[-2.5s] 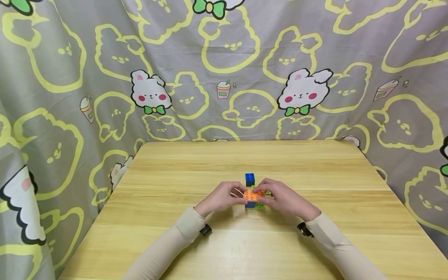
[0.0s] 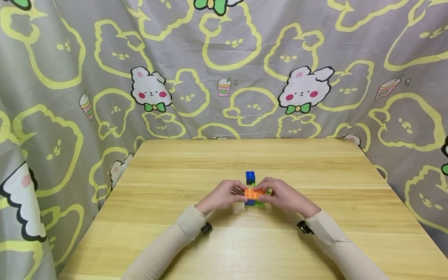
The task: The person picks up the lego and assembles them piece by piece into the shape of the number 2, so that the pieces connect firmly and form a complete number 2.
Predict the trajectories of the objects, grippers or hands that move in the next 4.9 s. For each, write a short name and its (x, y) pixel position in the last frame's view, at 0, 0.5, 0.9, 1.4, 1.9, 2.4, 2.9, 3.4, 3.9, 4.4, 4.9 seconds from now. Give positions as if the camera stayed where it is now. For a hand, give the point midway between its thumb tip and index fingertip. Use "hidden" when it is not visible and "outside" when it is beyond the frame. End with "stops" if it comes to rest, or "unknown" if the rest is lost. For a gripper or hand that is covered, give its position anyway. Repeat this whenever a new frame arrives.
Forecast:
right hand: (256, 197) (255, 197) (255, 197) (255, 197) (255, 197) (255, 197) (255, 197) (255, 197) (256, 193) (260, 182) (257, 172)

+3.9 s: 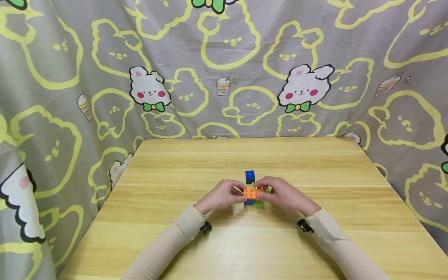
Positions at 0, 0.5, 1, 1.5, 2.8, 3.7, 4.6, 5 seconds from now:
right hand: (256, 193) (260, 181) (257, 171) (254, 172) (251, 175) (255, 173) (258, 175) (260, 177)

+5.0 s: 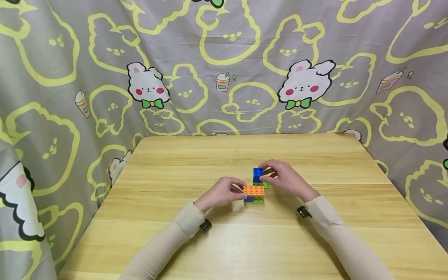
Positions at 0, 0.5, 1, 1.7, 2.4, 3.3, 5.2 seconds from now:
blue square lego brick: (258, 175) (258, 176) (258, 178) (262, 183) (260, 186) stops
right hand: (260, 174) (260, 176) (260, 178) (265, 184) (262, 188) stops

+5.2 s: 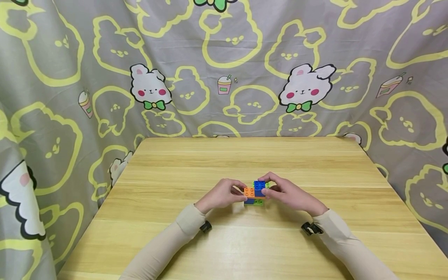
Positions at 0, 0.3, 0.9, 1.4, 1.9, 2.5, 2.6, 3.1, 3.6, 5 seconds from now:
right hand: (261, 187) (262, 188) (261, 188) (261, 188) (261, 188) (261, 189) (261, 188) (261, 189) (261, 189) (268, 180)

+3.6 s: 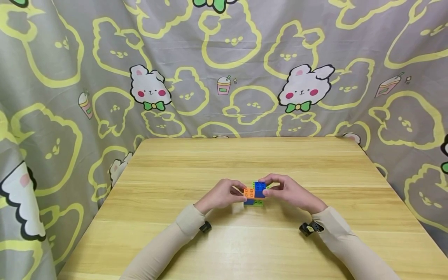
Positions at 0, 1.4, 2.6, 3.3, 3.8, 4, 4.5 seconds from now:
lime green lego plate: (267, 185) (267, 185) (267, 185) (267, 187) (266, 184) (265, 180) (265, 175)
right hand: (261, 189) (268, 180) (267, 187) (267, 191) (268, 186) (269, 184) (271, 177)

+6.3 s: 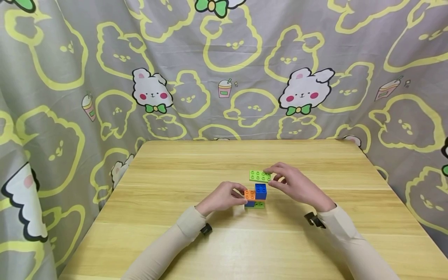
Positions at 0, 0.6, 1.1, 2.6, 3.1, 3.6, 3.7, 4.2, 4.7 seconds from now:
lime green lego plate: (260, 176) (260, 178) (257, 180) (257, 185) stops
left hand: (249, 199) (247, 191) (247, 180) (249, 187) stops
right hand: (267, 179) (265, 180) (264, 183) (263, 189) stops

